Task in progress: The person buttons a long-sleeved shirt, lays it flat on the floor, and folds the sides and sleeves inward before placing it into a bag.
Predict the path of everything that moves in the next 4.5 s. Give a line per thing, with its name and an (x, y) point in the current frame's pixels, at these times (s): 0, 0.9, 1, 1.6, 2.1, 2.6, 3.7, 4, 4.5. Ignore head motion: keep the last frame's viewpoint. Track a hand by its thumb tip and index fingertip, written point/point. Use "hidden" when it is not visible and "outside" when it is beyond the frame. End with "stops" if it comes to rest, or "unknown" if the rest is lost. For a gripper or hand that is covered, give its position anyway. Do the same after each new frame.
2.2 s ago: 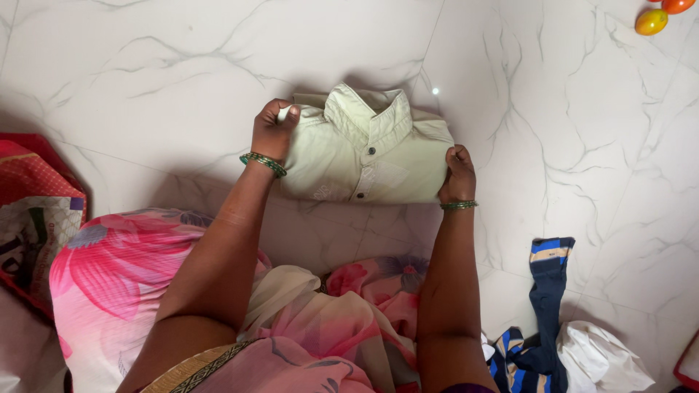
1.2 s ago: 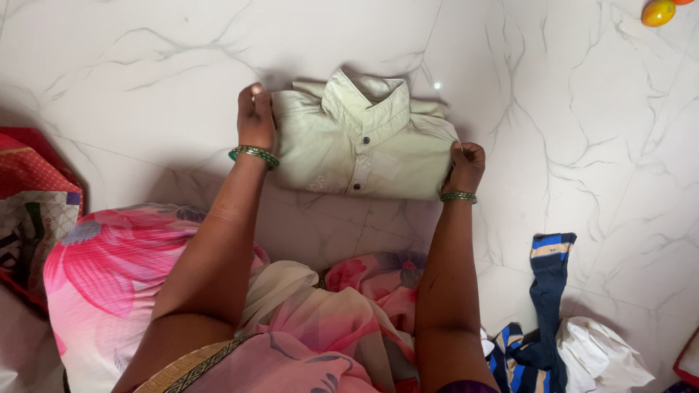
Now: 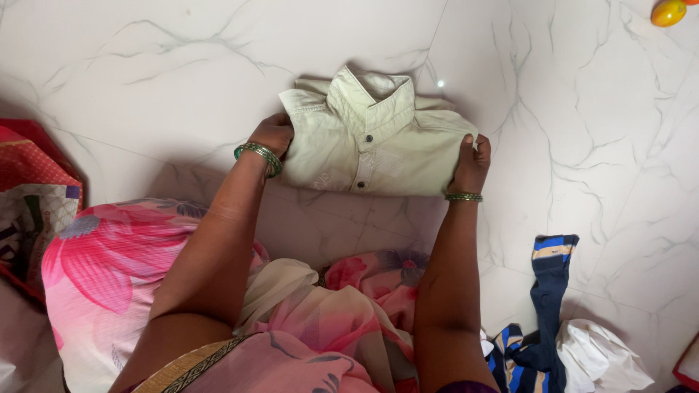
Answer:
pale green folded button-up shirt: (371, 140) (368, 137) (367, 137) (374, 143) (369, 147) (380, 154) (379, 151) (380, 148) (380, 144)
left hand: (297, 127)/(297, 119) (281, 89)/(286, 105) (280, 88)/(286, 106) (285, 90)/(287, 110) (317, 114)/(312, 104) (325, 114)/(323, 101) (326, 116)/(308, 112) (320, 112)/(317, 108) (313, 106)/(309, 112)
right hand: (469, 138)/(465, 137) (441, 151)/(471, 124) (428, 162)/(456, 132) (460, 151)/(456, 140) (451, 150)/(460, 142) (463, 164)/(456, 160) (450, 161)/(477, 156) (465, 154)/(464, 151) (460, 146)/(458, 151)

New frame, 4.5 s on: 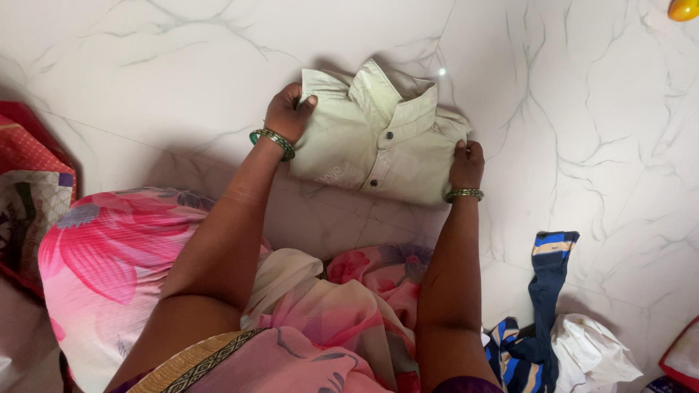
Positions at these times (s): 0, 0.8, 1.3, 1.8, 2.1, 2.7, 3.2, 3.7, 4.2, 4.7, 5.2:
pale green folded button-up shirt: (382, 139) (383, 140) (381, 143) (383, 142) (381, 139) (377, 139) (379, 148) (371, 149) (367, 170) (336, 235) (66, 310)
left hand: (315, 97)/(311, 103) (322, 108)/(309, 103) (307, 90)/(293, 80) (379, 172)/(384, 138) (378, 171)/(384, 137) (378, 169)/(382, 132) (327, 107)/(288, 92) (334, 139)/(318, 134) (333, 154)/(327, 139) (259, 234)/(258, 205) outside
right hand: (462, 142)/(460, 147) (444, 187)/(464, 170) (443, 188)/(476, 165) (403, 145)/(426, 121) (401, 143)/(424, 122) (389, 143)/(414, 118) (451, 159)/(481, 156) (422, 163)/(441, 159) (413, 174)/(422, 158) (427, 244)/(439, 200) (242, 272)/(248, 194)

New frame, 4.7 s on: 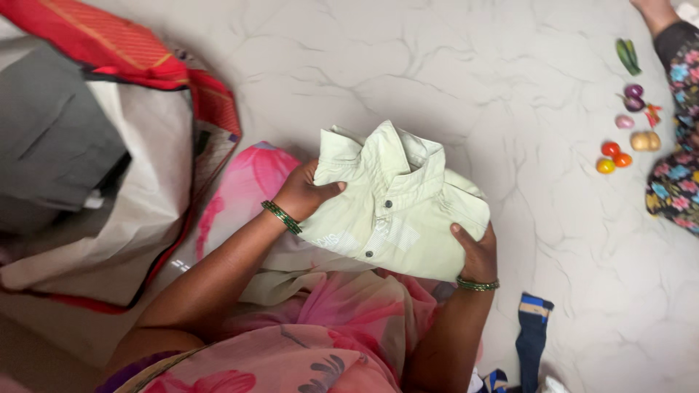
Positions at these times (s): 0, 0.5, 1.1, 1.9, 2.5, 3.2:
pale green folded button-up shirt: (390, 205) (275, 146) outside (3, 104) (45, 114) (44, 128)
left hand: (344, 186)/(347, 170) (194, 149)/(192, 118) outside (11, 100)/outside (84, 107)/(33, 78) (85, 119)/(34, 97)
right hand: (452, 224)/(462, 201) (363, 154)/(377, 120) (30, 78)/(2, 13) (73, 55)/(59, 17) (127, 76)/(80, 39) (103, 135)/(83, 108)

